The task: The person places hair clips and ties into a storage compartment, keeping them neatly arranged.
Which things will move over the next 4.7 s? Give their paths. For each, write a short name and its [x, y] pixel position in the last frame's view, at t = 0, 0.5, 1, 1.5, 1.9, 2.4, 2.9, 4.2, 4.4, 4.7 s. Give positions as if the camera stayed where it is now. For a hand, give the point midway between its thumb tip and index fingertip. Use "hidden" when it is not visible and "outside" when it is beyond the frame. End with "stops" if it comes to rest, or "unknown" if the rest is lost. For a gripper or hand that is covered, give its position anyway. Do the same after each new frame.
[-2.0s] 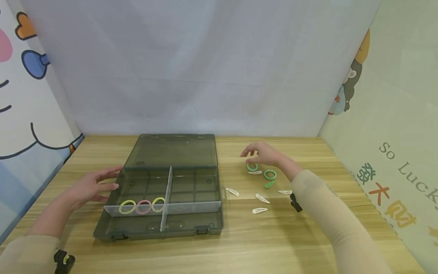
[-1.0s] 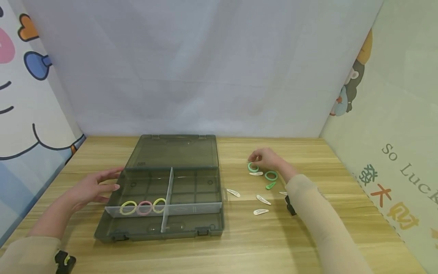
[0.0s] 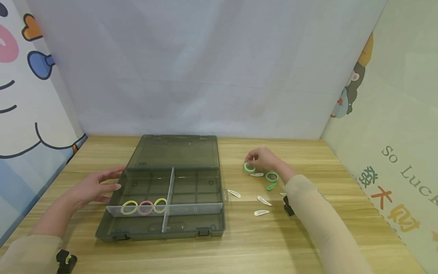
green hair tie: [250, 167] [242, 166] [233, 161] [214, 159] [197, 158] [173, 166] [151, 174] [138, 187] [136, 191] [134, 194]
right hand: [242, 163] [234, 161] [225, 157] [208, 154] [191, 154] [168, 161] [148, 167] [134, 181] [133, 184] [131, 187]

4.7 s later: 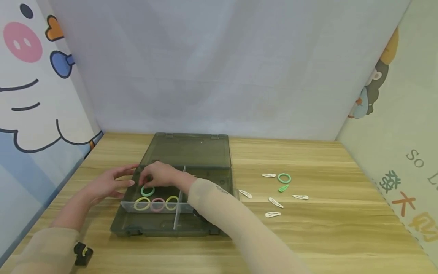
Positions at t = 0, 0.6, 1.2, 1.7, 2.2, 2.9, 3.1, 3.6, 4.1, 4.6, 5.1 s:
right hand: [144, 184] [149, 181] [167, 178] [186, 173] [211, 166] [254, 156] [263, 156] [273, 163] [278, 168] [278, 171] [277, 173]

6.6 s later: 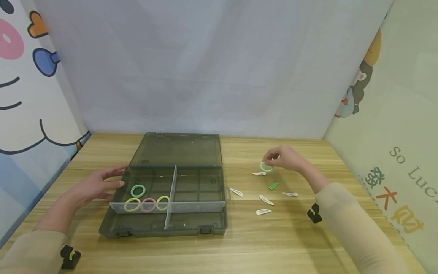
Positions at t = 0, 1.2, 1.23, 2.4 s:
green hair tie: [267, 167] [235, 148] [233, 148] [172, 153]
right hand: [259, 162] [229, 143] [228, 143] [170, 147]

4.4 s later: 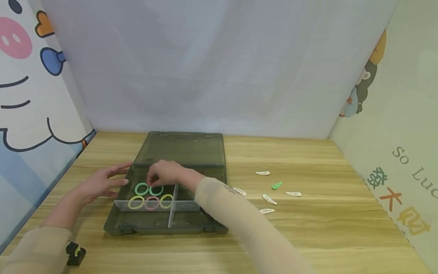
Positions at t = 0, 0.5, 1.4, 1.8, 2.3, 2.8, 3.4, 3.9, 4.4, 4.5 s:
right hand: [152, 185] [152, 184] [165, 176] [178, 171] [202, 169] [225, 174] [234, 183] [233, 188] stops

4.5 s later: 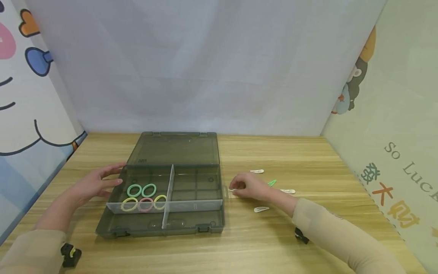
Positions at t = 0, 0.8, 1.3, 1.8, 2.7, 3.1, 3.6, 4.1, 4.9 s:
white snap hair clip: [234, 190] [235, 188] [235, 181] [221, 176] [190, 188] [184, 194] [182, 198] stops
right hand: [228, 188] [231, 186] [230, 178] [218, 174] [189, 184] [183, 190] [180, 194] [179, 195] [188, 185]

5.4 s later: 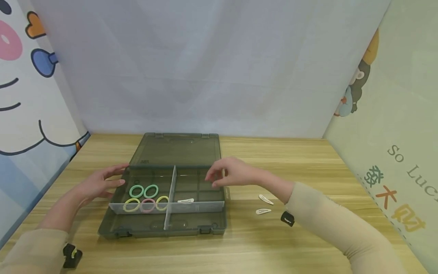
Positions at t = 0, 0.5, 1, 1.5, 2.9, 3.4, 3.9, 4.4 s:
white snap hair clip: [264, 211] [264, 211] [264, 211] [262, 210] [260, 206] [252, 197] [241, 183] [226, 178]
right hand: [208, 181] [230, 184] [250, 193] [255, 207] [251, 204] [246, 194] [235, 181] [221, 176]

